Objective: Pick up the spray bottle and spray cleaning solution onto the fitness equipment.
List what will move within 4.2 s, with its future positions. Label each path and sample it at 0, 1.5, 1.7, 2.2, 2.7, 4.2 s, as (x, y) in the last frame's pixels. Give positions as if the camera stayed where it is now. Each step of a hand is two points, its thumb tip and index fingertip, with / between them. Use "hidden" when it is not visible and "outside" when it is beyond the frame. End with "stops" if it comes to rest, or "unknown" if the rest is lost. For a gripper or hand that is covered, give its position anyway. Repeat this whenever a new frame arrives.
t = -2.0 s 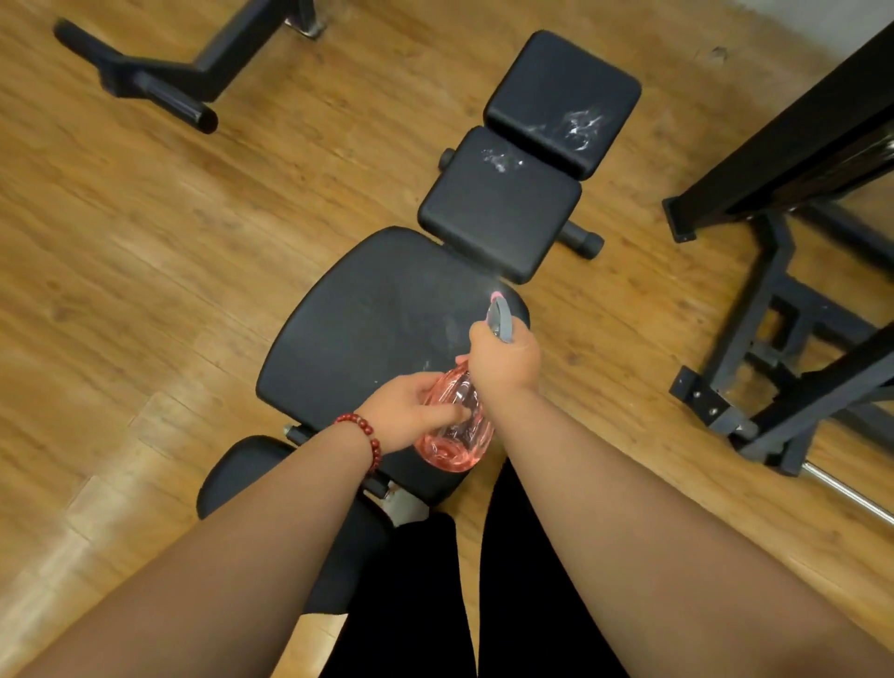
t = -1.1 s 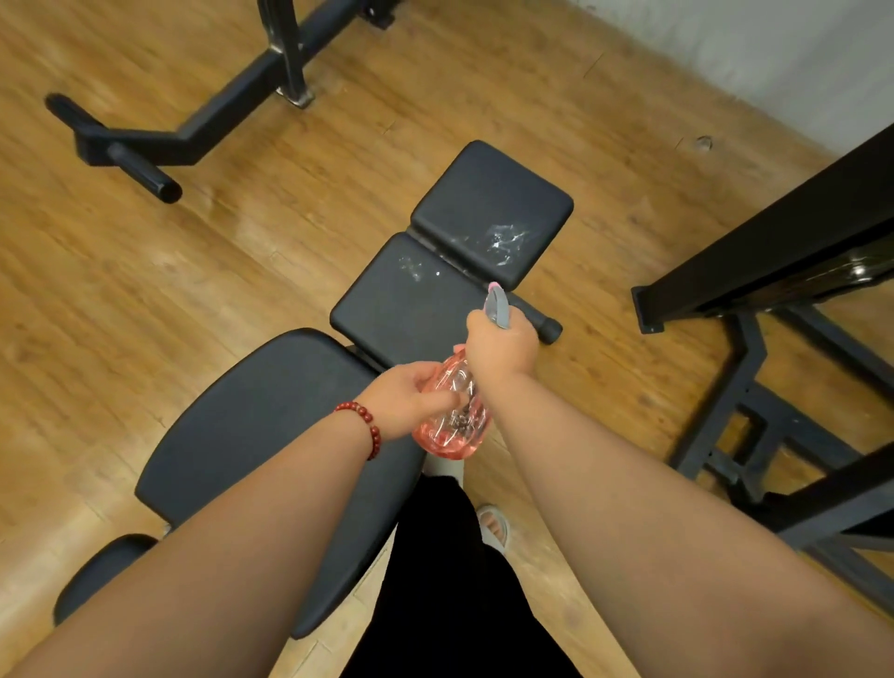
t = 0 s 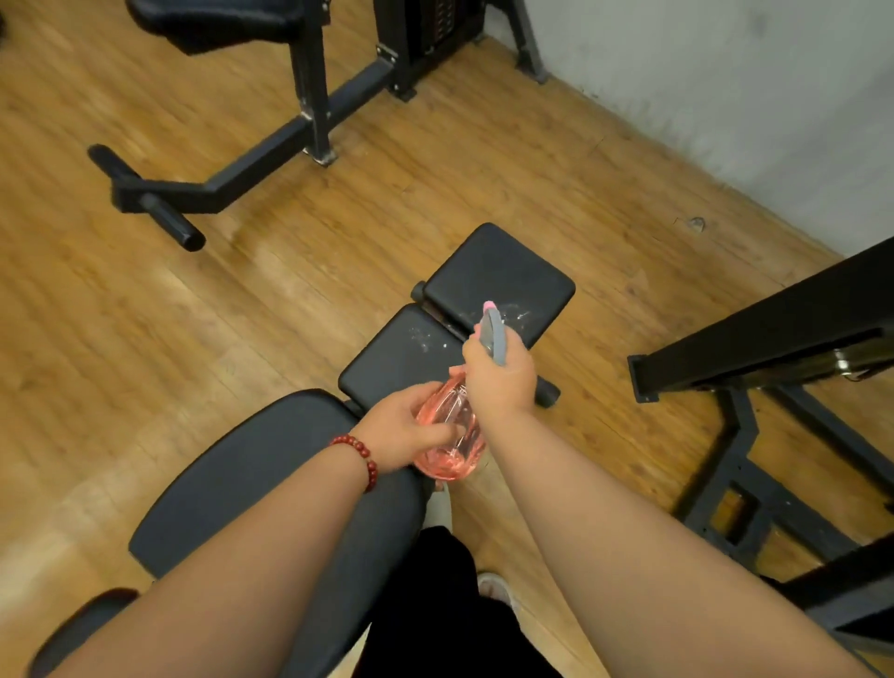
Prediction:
pink spray bottle: (457, 417) outside outside outside outside outside
left hand: (461, 437)/(466, 412) outside outside outside outside outside
right hand: (473, 341)/(473, 336) outside unknown

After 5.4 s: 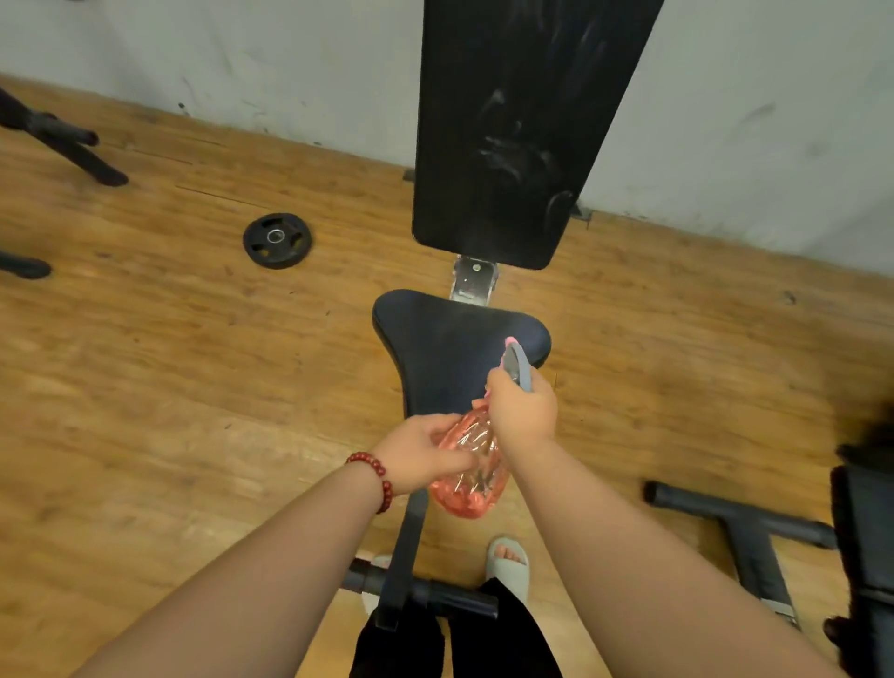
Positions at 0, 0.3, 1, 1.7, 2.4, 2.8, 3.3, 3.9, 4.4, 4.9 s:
pink spray bottle: (475, 449) (475, 416) (472, 301) (578, 203) (775, 371) outside outside outside outside outside
left hand: (484, 461)/(488, 440) (489, 434)/(489, 409) (486, 320)/(491, 276) (587, 224)/(595, 182) (783, 410)/(797, 335) outside outside outside outside outside
right hand: (494, 377)/(489, 375) (501, 327)/(497, 328) (491, 170)/(486, 176) (640, 53)/(641, 59) outside outside outside outside outside outside

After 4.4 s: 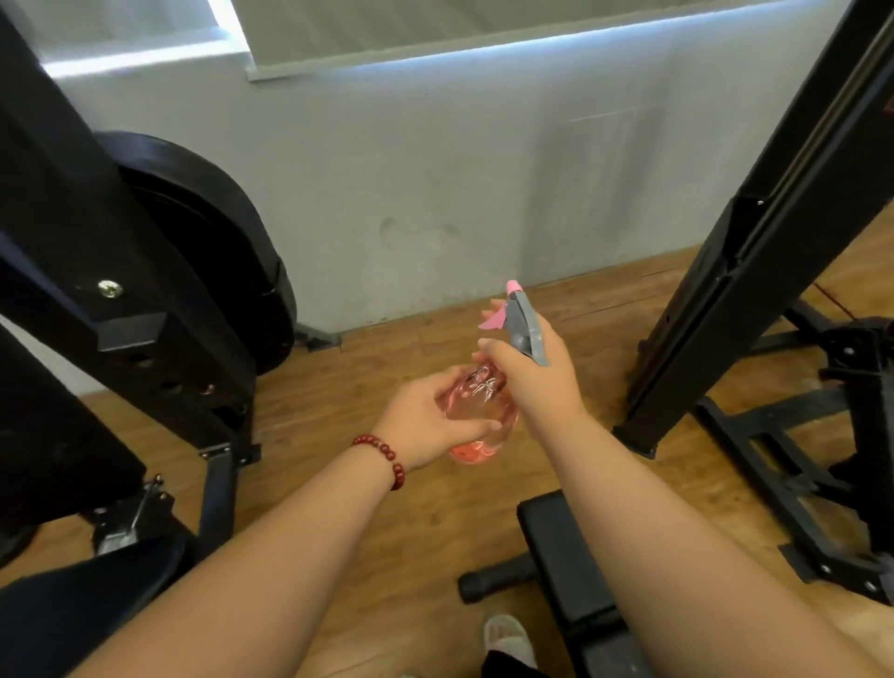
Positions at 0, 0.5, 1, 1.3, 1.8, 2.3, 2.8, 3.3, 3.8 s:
pink spray bottle: (482, 398) (477, 334) (457, 307) (451, 264) (439, 195) (352, 194) (303, 179) (321, 151) (349, 189)
left hand: (498, 428)/(480, 365) (491, 362)/(472, 310) (471, 332)/(454, 284) (464, 286)/(449, 250) (455, 216)/(431, 185) (371, 212)/(336, 190) (326, 182)/(265, 205) (331, 175)/(310, 156) (356, 182)/(328, 216)
right hand: (483, 344)/(487, 309) (472, 286)/(479, 256) (453, 266)/(457, 238) (445, 226)/(447, 203) (420, 167)/(414, 143) (324, 165)/(308, 145) (257, 136)/(247, 137) (269, 97)/(274, 103) (299, 154)/(310, 159)

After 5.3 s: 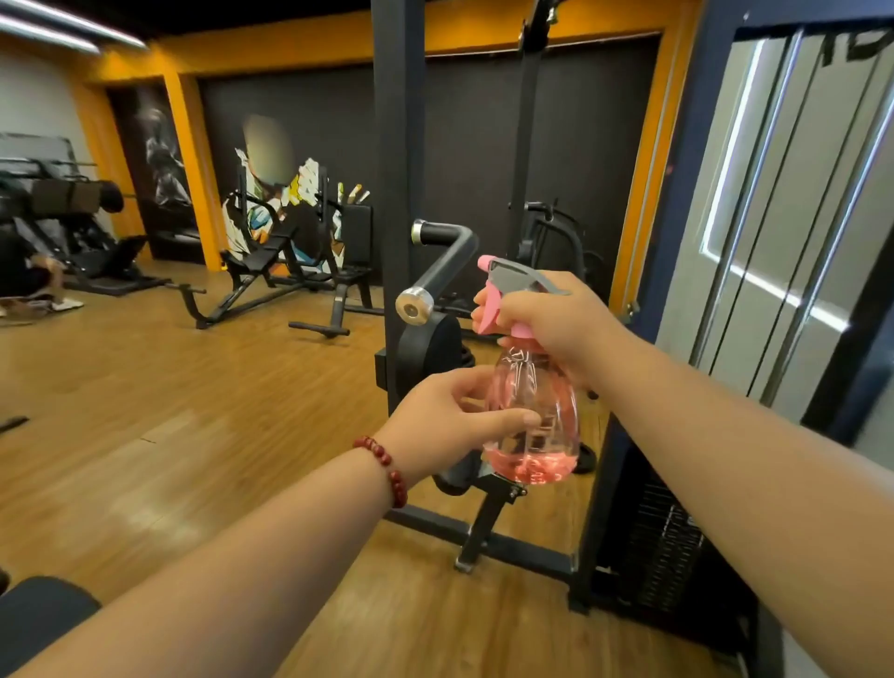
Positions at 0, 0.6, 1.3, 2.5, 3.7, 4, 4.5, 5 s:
pink spray bottle: (528, 398) (525, 346) (562, 342) (504, 467) (289, 589) (260, 583) (147, 550) (105, 498)
left hand: (540, 416)/(531, 384) (514, 352)/(520, 343) (542, 354)/(557, 343) (492, 479)/(501, 446) (298, 613)/(288, 566) (272, 601)/(250, 557) (161, 554)/(152, 532) (119, 494)/(97, 486)
right hand: (486, 316)/(476, 302) (465, 286)/(445, 286) (494, 293)/(486, 296) (474, 392)/(462, 373) (265, 552)/(260, 521) (249, 546)/(234, 529) (136, 519)/(118, 502) (83, 479)/(64, 466)

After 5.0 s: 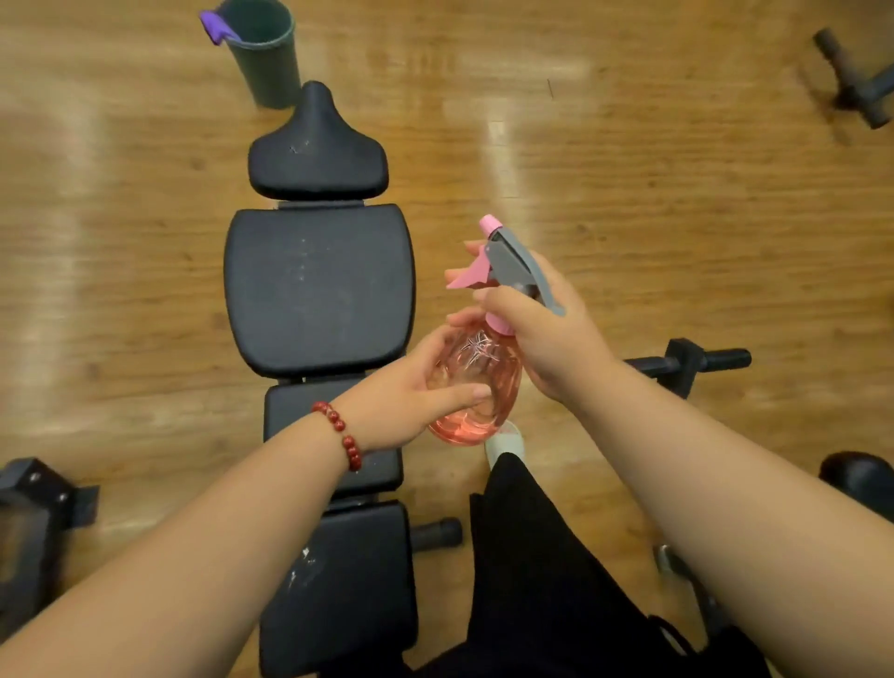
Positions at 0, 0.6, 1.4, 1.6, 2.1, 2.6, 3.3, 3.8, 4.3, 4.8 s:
pink spray bottle: (479, 363) (700, 160) (832, 67) outside outside outside outside outside outside outside
left hand: (497, 387)/(485, 313) (720, 172)/(679, 148) (836, 77)/(842, 62) (890, 87)/outside outside outside outside outside outside outside
right hand: (477, 293)/(474, 241) (701, 108)/(703, 62) (859, 33)/(866, 25) outside outside outside outside outside outside outside

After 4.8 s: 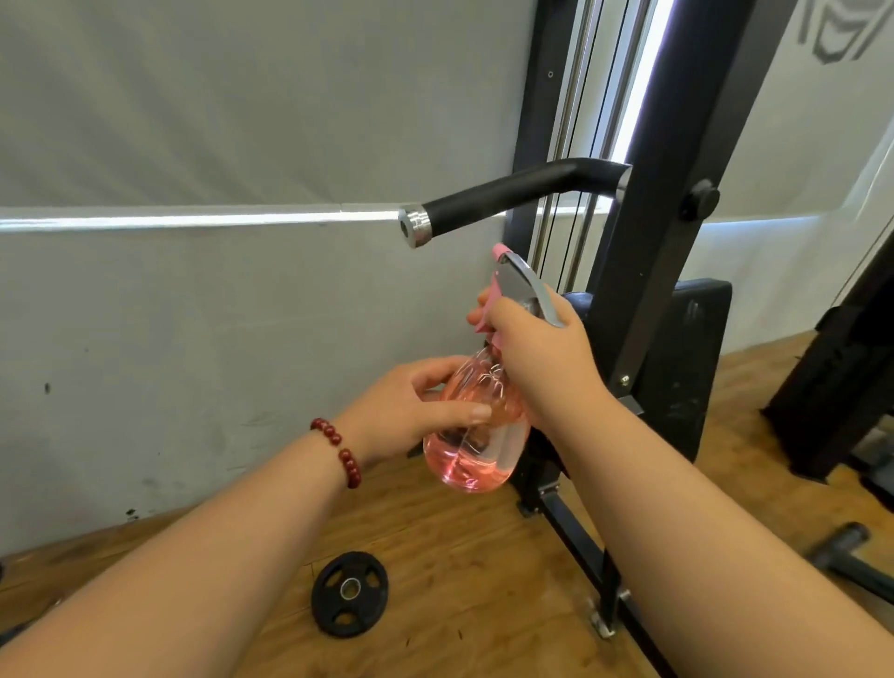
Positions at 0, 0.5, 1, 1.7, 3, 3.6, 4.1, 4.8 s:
pink spray bottle: (482, 403) (509, 379) (505, 395) (245, 517) (326, 328) (405, 331) (416, 323) (408, 326)
left hand: (491, 410)/(500, 368) (527, 369)/(534, 347) (517, 387)/(536, 360) (268, 533)/(265, 472) (329, 347)/(348, 321) (408, 352)/(436, 329) (415, 338)/(448, 336) (405, 327)/(426, 338)
right hand: (482, 301)/(477, 293) (527, 282)/(530, 282) (537, 291)/(546, 287) (234, 438)/(213, 417) (334, 291)/(334, 273) (422, 297)/(426, 277) (440, 294)/(441, 273) (442, 306)/(433, 296)

